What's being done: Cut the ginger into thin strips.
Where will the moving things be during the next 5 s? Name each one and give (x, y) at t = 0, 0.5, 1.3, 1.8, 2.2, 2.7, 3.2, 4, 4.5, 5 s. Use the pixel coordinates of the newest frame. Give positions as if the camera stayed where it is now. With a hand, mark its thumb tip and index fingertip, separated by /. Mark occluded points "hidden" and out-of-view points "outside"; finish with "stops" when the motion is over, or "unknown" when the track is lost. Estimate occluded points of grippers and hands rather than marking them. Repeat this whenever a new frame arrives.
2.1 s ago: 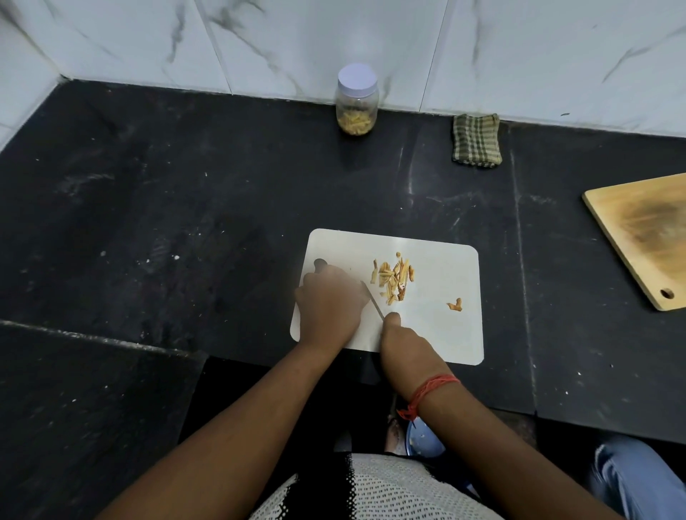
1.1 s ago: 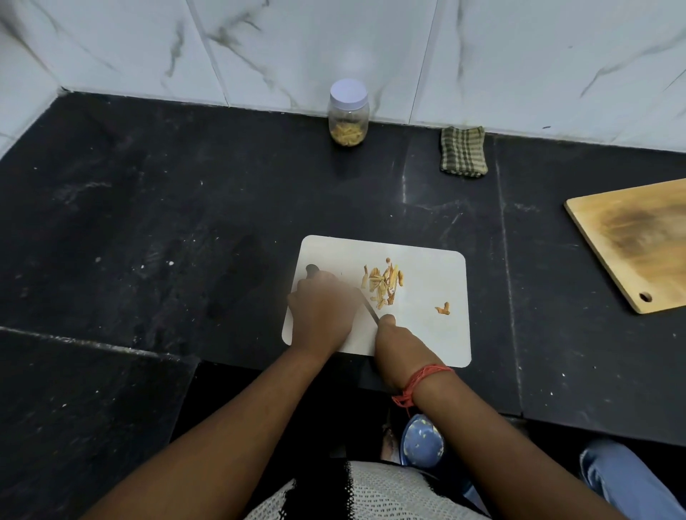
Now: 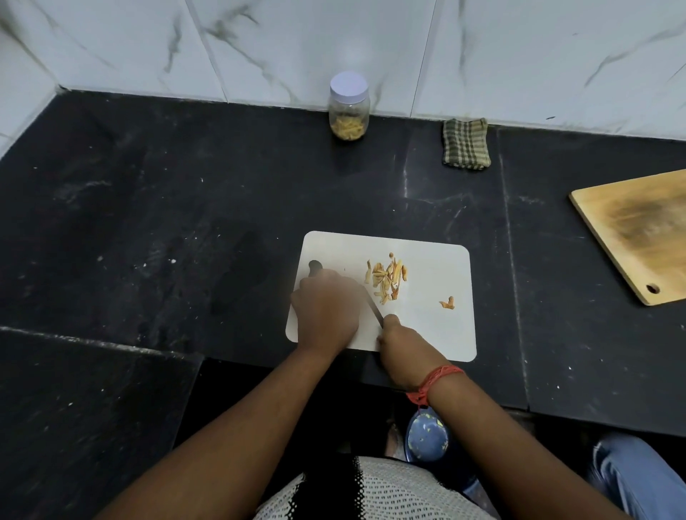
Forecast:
yellow-handled knife: (378, 316) (383, 325) (391, 309) (388, 308) (388, 313) (379, 318) (376, 316) (386, 337) (404, 323) (434, 302)
left hand: (354, 299)/(354, 291) (351, 293)/(352, 284) (352, 299)/(352, 288) (357, 296)/(355, 288) (355, 299)/(349, 287) (359, 299)/(354, 288) (359, 298)/(354, 289) (356, 296)/(353, 287) (358, 286)/(356, 278) (391, 247)/(393, 242)
right hand: (388, 341)/(386, 335) (401, 356)/(393, 341) (394, 329)/(399, 333) (390, 329)/(396, 333) (390, 333)/(395, 335) (383, 336)/(387, 338) (393, 349)/(385, 333) (392, 358)/(394, 360) (399, 343)/(402, 351) (427, 319)/(432, 331)

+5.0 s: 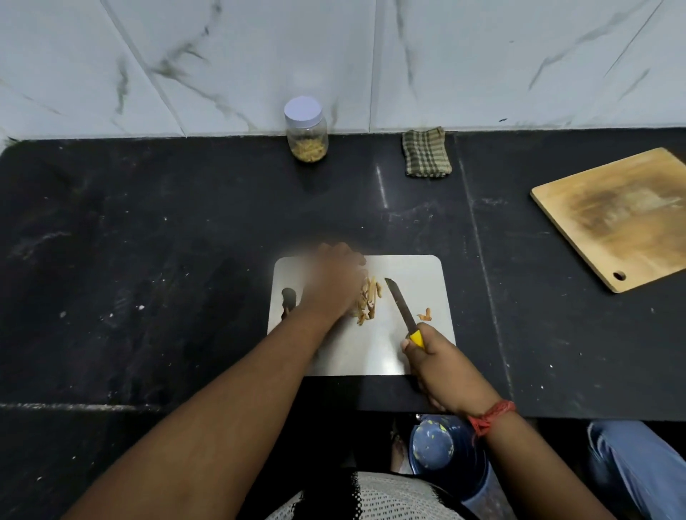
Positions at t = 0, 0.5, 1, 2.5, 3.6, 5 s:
yellow-handled knife: (408, 318) (447, 300) (447, 297) (356, 304) (380, 301) (411, 292)
left hand: (362, 266)/(364, 261) (407, 276)/(402, 279) (373, 277)/(378, 274) (287, 320)/(287, 318) (333, 293)/(330, 295) (343, 314)/(341, 310)
right hand: (403, 337)/(409, 349) (437, 319)/(442, 335) (437, 318)/(444, 334) (352, 324)/(355, 332) (373, 319)/(380, 332) (401, 313)/(406, 328)

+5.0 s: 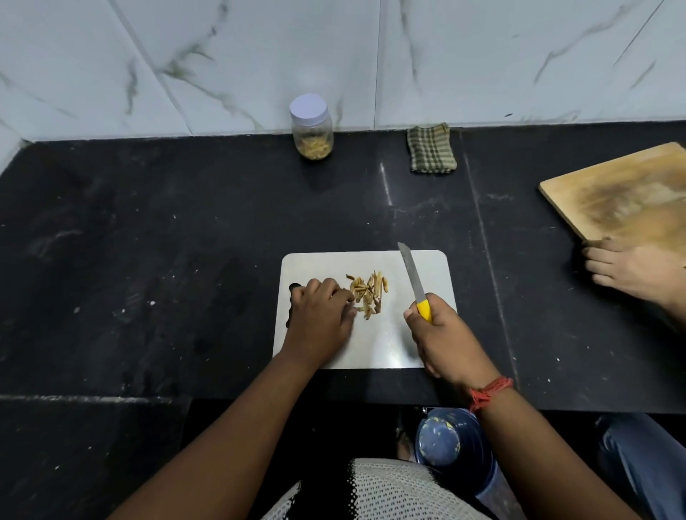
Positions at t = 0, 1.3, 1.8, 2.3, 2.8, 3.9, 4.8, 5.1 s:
yellow-handled knife: (417, 285) (443, 292) (436, 291) (468, 292) (423, 296) (370, 319) (372, 339) (365, 347)
left hand: (350, 308)/(348, 305) (348, 301)/(349, 298) (355, 298)/(349, 300) (423, 292)/(413, 293) (333, 309)/(332, 306) (327, 318)/(325, 318) (329, 328)/(331, 320) (335, 329)/(329, 317)
right hand: (407, 307)/(413, 321) (431, 310)/(437, 325) (426, 310)/(433, 325) (455, 311)/(461, 328) (414, 316)/(422, 331) (366, 341)/(372, 351) (367, 360)/(376, 371) (368, 369)/(373, 374)

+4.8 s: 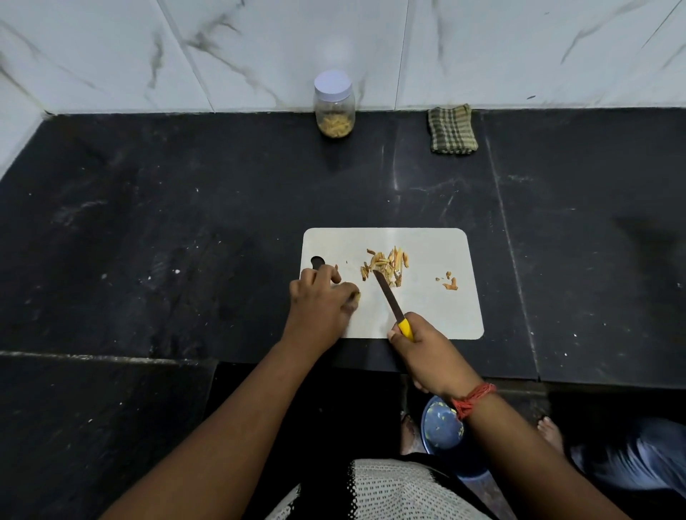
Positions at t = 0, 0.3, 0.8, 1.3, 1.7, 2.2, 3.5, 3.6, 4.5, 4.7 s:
yellow-handled knife: (396, 308) (388, 316) (381, 316) (377, 316) (377, 315) (380, 314) (390, 316) (387, 315) (380, 317) (381, 316)
right hand: (390, 328)/(399, 339) (391, 337)/(396, 342) (388, 340)/(391, 342) (396, 347)/(390, 346) (400, 351)/(390, 337) (405, 345)/(395, 334) (406, 346)/(402, 343) (406, 344)/(400, 341) (405, 350)/(395, 332) (409, 349)/(397, 334)

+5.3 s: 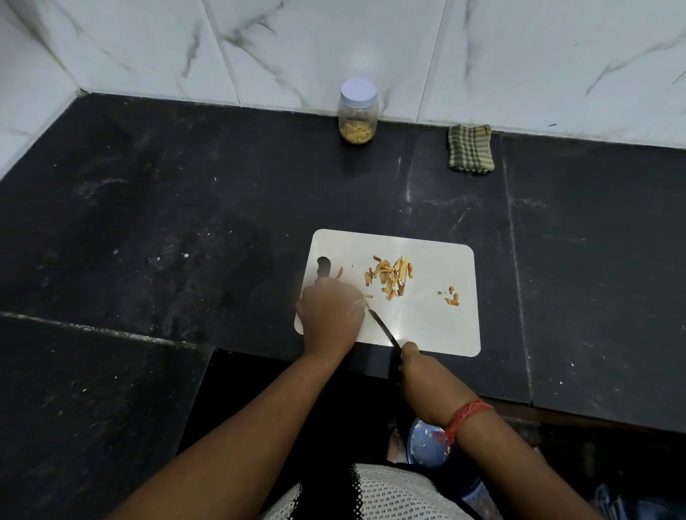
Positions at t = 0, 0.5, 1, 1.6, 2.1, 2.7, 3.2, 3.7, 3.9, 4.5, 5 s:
yellow-handled knife: (390, 337) (383, 324) (378, 320) (391, 326) (414, 309) (419, 302) (396, 300) (396, 305) (393, 308) (393, 306) (388, 304)
small ginger piece: hidden hidden hidden hidden hidden hidden hidden (360, 295) (360, 299) (354, 297) (344, 295)
left hand: (360, 302)/(359, 297) (360, 305)/(357, 298) (360, 304)/(356, 299) (360, 307)/(360, 299) (374, 294)/(376, 287) (350, 284)/(347, 276) (344, 301)/(344, 293) (359, 300)/(355, 287) (361, 301)/(354, 297) (351, 293)/(351, 294) (332, 290)/(342, 284)
right hand: (410, 373)/(404, 367) (395, 350)/(396, 352) (400, 355)/(392, 343) (389, 352)/(390, 358) (410, 331)/(409, 337) (411, 322)/(409, 331) (390, 321)/(390, 329) (390, 329)/(389, 334) (387, 331)/(386, 338) (385, 330)/(386, 333) (380, 327)/(382, 332)

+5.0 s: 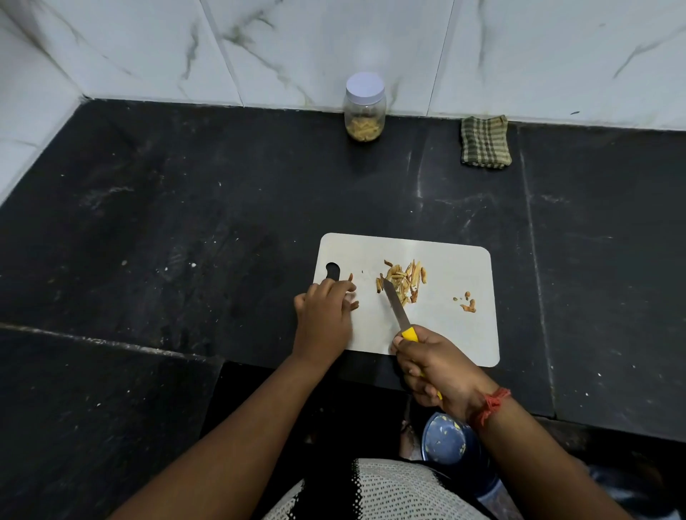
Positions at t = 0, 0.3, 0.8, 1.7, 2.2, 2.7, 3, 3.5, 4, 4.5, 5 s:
yellow-handled knife: (401, 315) (400, 319) (399, 320) (388, 327) (386, 324) (403, 340) (405, 338) (406, 326) (406, 330) (407, 321) (434, 306)
small ginger piece: (355, 303) (355, 307) (364, 307) (368, 304) (367, 304) (368, 305) (368, 306) (370, 305) (384, 298) (388, 287) hidden
left hand: (342, 298)/(352, 291) (355, 308)/(358, 302) (357, 311)/(365, 297) (364, 300)/(363, 299) (363, 299)/(361, 302) (361, 299)/(361, 301) (361, 302)/(363, 300) (364, 303)/(365, 300) (382, 298)/(381, 296) (385, 283)/(386, 292) (392, 284)/(390, 284)
right hand: (393, 339)/(395, 345) (391, 344)/(400, 352) (391, 345)/(399, 354) (400, 354)/(402, 356) (409, 362)/(401, 335) (411, 370)/(413, 370) (403, 361)/(407, 362) (403, 348)/(404, 354) (401, 351)/(407, 363) (402, 342)/(404, 350) (425, 326)/(433, 341)

